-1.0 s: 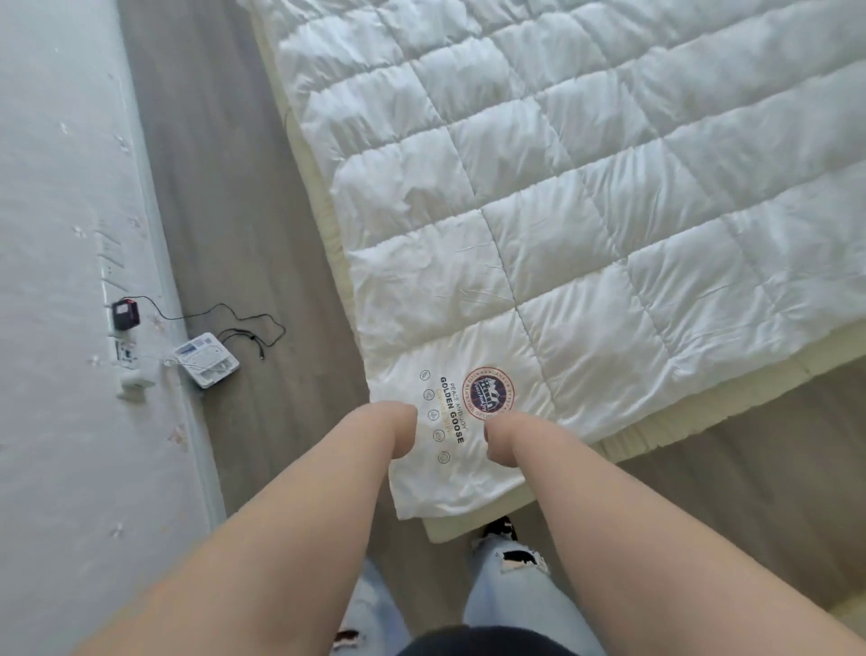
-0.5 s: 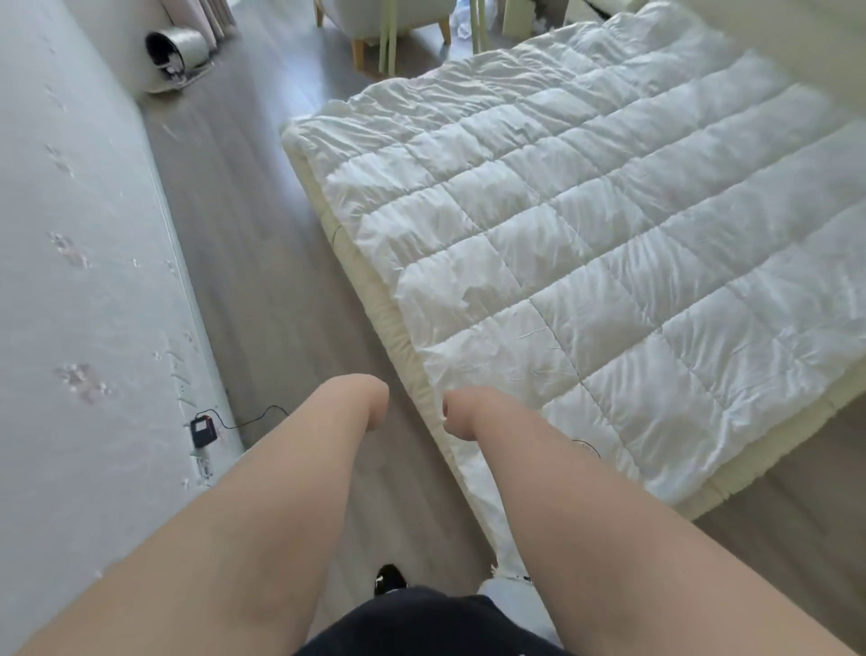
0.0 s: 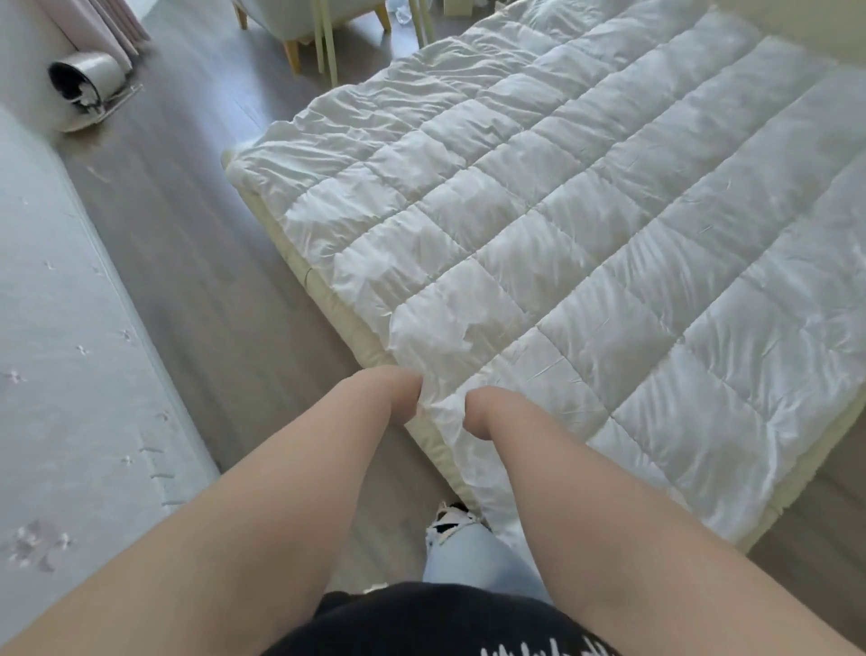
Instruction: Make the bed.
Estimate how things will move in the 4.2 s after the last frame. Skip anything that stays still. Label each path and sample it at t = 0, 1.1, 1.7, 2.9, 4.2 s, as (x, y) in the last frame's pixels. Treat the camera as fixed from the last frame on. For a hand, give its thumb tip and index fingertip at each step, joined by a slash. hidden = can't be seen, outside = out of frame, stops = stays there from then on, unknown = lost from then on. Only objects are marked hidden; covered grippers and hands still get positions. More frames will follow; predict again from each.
white quilted comforter: (582, 230) (484, 275) (451, 242) (355, 149) (338, 127)
left hand: (407, 397)/(412, 394) (382, 308)/(401, 305) (378, 295)/(377, 298) (250, 154)/(249, 155) (235, 103)/(232, 107)
right hand: (478, 417)/(476, 418) (421, 348)/(428, 338) (388, 307)/(384, 309) (250, 176)/(263, 172) (221, 134)/(233, 142)

